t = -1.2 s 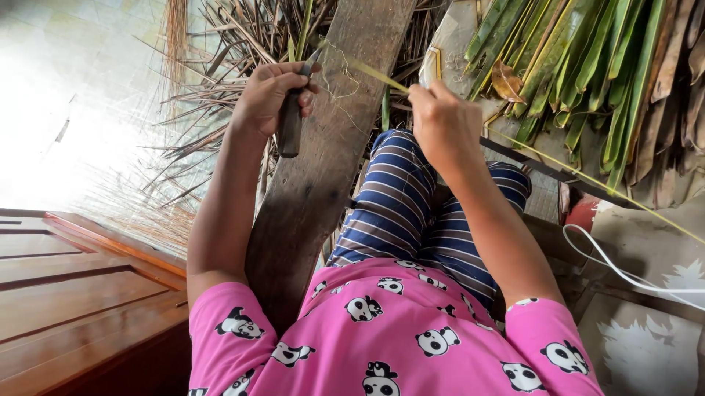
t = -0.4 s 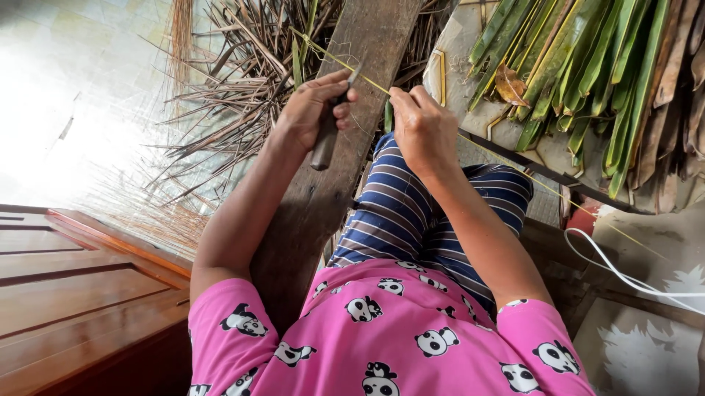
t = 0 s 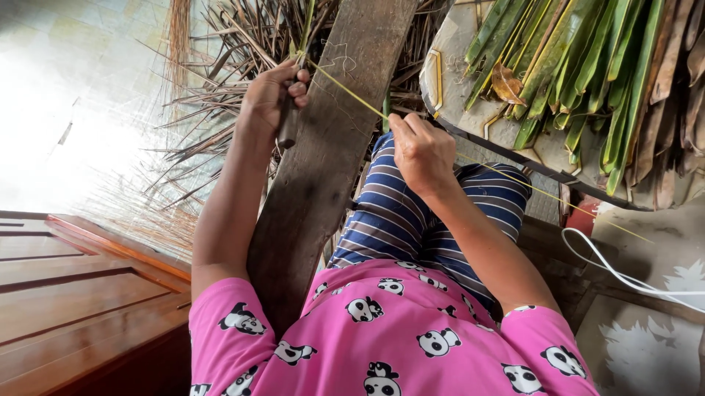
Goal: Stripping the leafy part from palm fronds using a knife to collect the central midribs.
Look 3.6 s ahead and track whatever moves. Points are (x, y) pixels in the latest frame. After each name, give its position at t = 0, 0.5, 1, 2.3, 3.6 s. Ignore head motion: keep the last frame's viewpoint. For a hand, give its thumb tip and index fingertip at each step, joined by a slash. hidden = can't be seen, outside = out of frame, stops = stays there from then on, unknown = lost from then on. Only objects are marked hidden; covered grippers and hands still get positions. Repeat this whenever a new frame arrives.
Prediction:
dark-handled knife: (291, 106) (296, 116) (303, 118) (243, 92) hidden
thin yellow-green palm midrib: (474, 162) (477, 160) (459, 160) (484, 161) (510, 134)
left hand: (301, 68)/(311, 59) (310, 75)/(320, 70) (318, 82)/(325, 69) (245, 58)/(240, 39) (271, 71)/(271, 71)
right hand: (394, 119)/(390, 117) (399, 111)/(398, 112) (381, 116)/(381, 119) (411, 120)/(407, 120) (430, 113)/(428, 107)

